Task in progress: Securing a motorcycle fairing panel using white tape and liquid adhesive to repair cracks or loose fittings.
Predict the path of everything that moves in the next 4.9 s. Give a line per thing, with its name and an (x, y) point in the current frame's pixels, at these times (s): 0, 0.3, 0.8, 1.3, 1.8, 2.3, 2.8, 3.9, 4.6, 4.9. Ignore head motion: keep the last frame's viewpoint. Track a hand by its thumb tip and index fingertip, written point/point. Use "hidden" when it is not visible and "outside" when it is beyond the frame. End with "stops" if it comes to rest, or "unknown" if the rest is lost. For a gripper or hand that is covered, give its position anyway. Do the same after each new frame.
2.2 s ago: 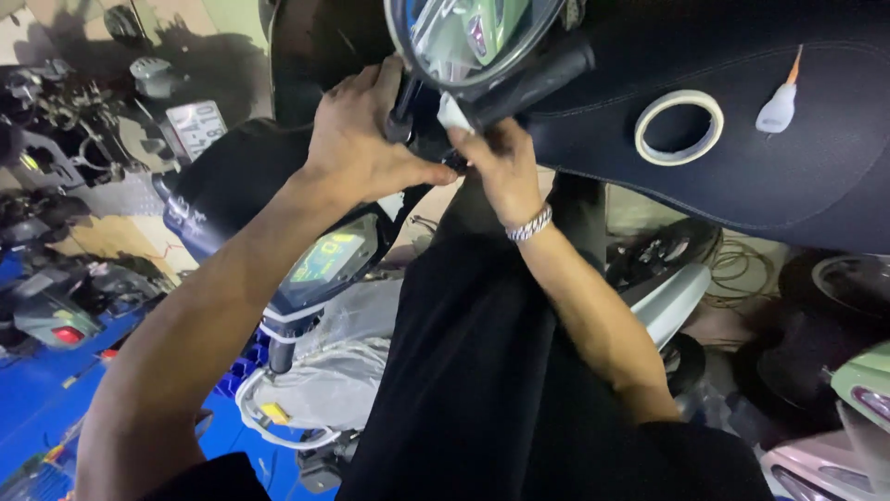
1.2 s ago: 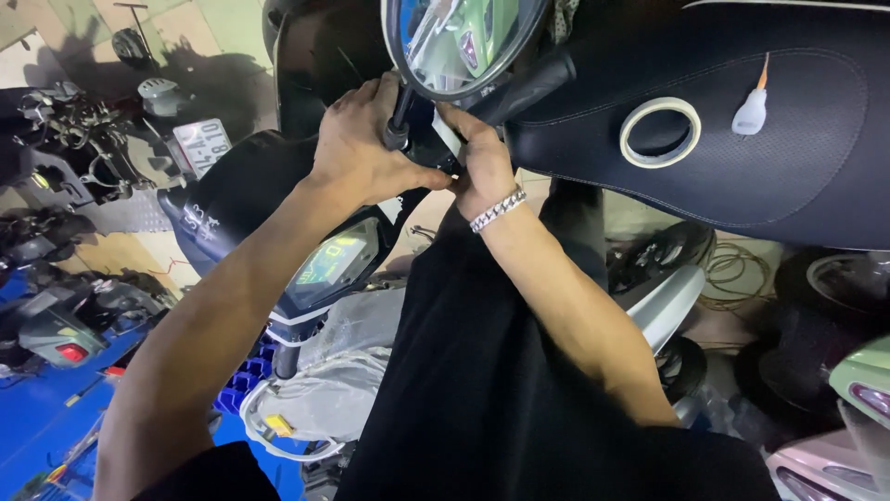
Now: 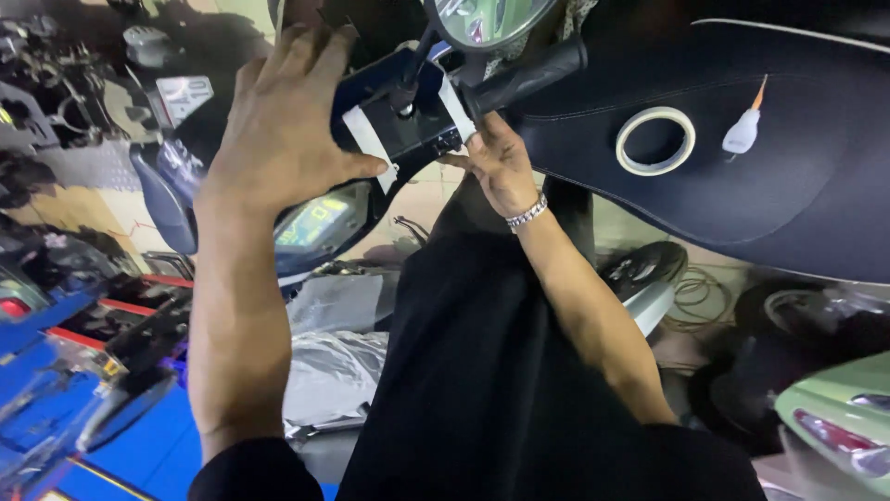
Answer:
small white glue bottle with orange nozzle: (743, 129) (743, 129) (743, 129) (743, 129) (723, 114) (524, 132) (503, 127) stops
left hand: (384, 168)/(346, 29) (392, 180)/(333, 117) (410, 261)/(402, 234) (480, 286)/(475, 266) (536, 238)/(523, 214) (521, 145)/(533, 133) (505, 135)/(514, 123) (506, 134)/(514, 123) (505, 133)/(510, 117) (504, 133)/(509, 117)
right hand: (471, 137)/(465, 128) (470, 151)/(465, 127) (482, 132)/(492, 106) (733, 156)/(773, 160) (718, 122)/(725, 126) (545, 135)/(559, 121) (518, 134)/(535, 115) (516, 128)/(531, 111) stops

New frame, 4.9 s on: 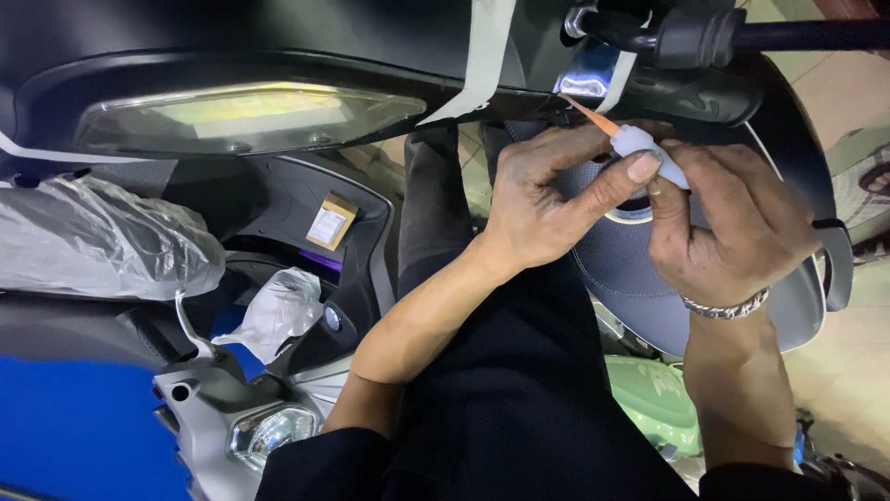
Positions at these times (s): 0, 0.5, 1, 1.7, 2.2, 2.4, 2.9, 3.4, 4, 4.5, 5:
small white glue bottle with orange nozzle: (642, 149) (645, 151) (644, 149) (645, 148) (644, 152) (645, 153) (644, 153) (645, 154) (648, 154) (625, 210) outside
left hand: (648, 170)/(651, 143) (650, 172)/(653, 146) (649, 169)/(652, 143) (649, 168)/(654, 150) (650, 171)/(652, 162) (647, 173)/(649, 163) (645, 173)/(646, 167) (643, 176)/(647, 169) (646, 176)/(657, 151) (599, 248)/(626, 201) outside
right hand: (651, 159)/(668, 144) (653, 166)/(673, 148) (648, 163)/(672, 148) (654, 157)/(673, 144) (651, 164)/(671, 151) (653, 163)/(680, 153) (643, 170)/(679, 152) (654, 179)/(687, 154) (667, 162)/(687, 156) (646, 250)/(611, 209) outside/(523, 448)

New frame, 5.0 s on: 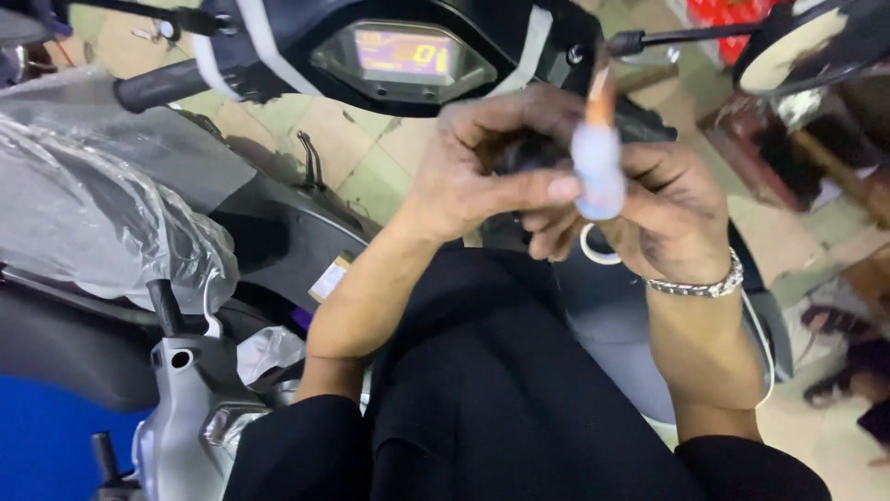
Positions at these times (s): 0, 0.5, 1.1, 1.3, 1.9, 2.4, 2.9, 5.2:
small white glue bottle with orange nozzle: (598, 164) (577, 122) hidden hidden hidden hidden hidden hidden
left hand: (570, 186)/(577, 146) (396, 128)/(391, 107) (602, 200)/(628, 195) (598, 190)/(611, 174) (471, 189)/(476, 181) (255, 62)/(255, 60) outside outside
right hand: (602, 194)/(562, 170) (467, 259)/(452, 253) (569, 222)/(590, 204) (569, 228)/(590, 210) (506, 233)/(511, 218) (346, 131)/(352, 113) (334, 36)/(382, 17) unknown

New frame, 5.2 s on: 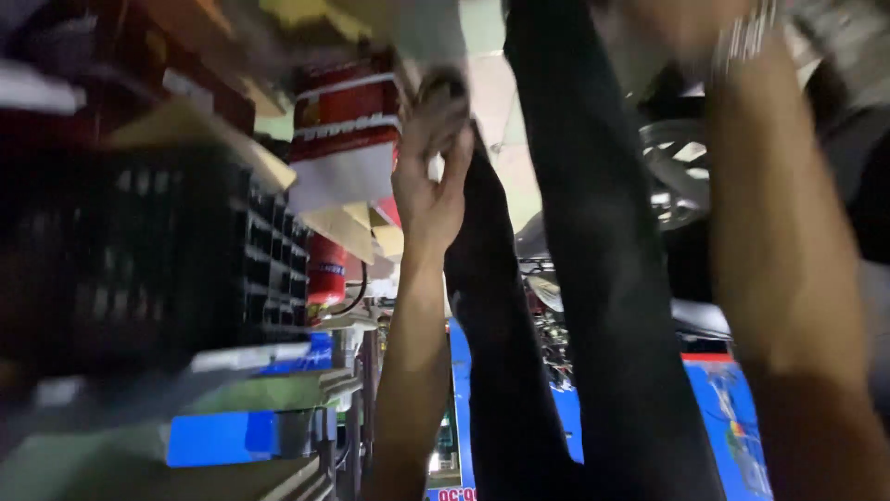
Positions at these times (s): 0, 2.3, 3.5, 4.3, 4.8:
left hand: (468, 137)/(456, 108) outside outside/(763, 497) (707, 411)/(709, 403) (710, 401)/(711, 399)

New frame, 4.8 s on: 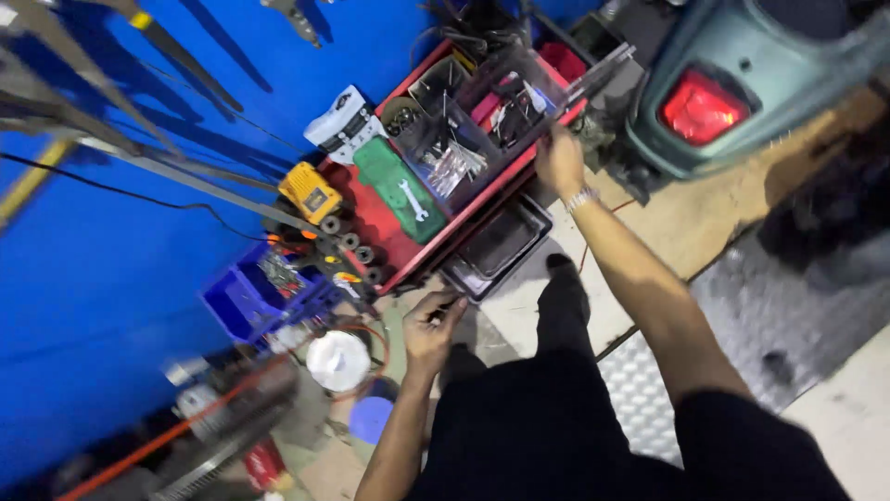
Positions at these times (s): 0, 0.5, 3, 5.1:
left hand: (466, 302)/(461, 299) (518, 278)/(516, 282) (563, 229)/(559, 233) (533, 450)/(525, 451)
right hand: (539, 144)/(542, 139) (535, 118)/(535, 111) unknown

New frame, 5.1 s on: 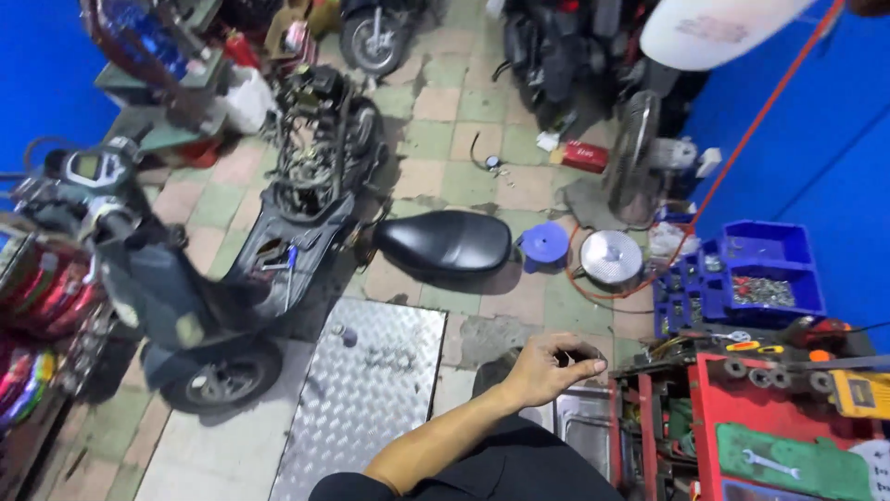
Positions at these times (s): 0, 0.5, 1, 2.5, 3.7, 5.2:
left hand: (605, 365)/(601, 358) (590, 362)/(585, 354) (569, 346)/(567, 341) outside (569, 199)/(576, 188) outside

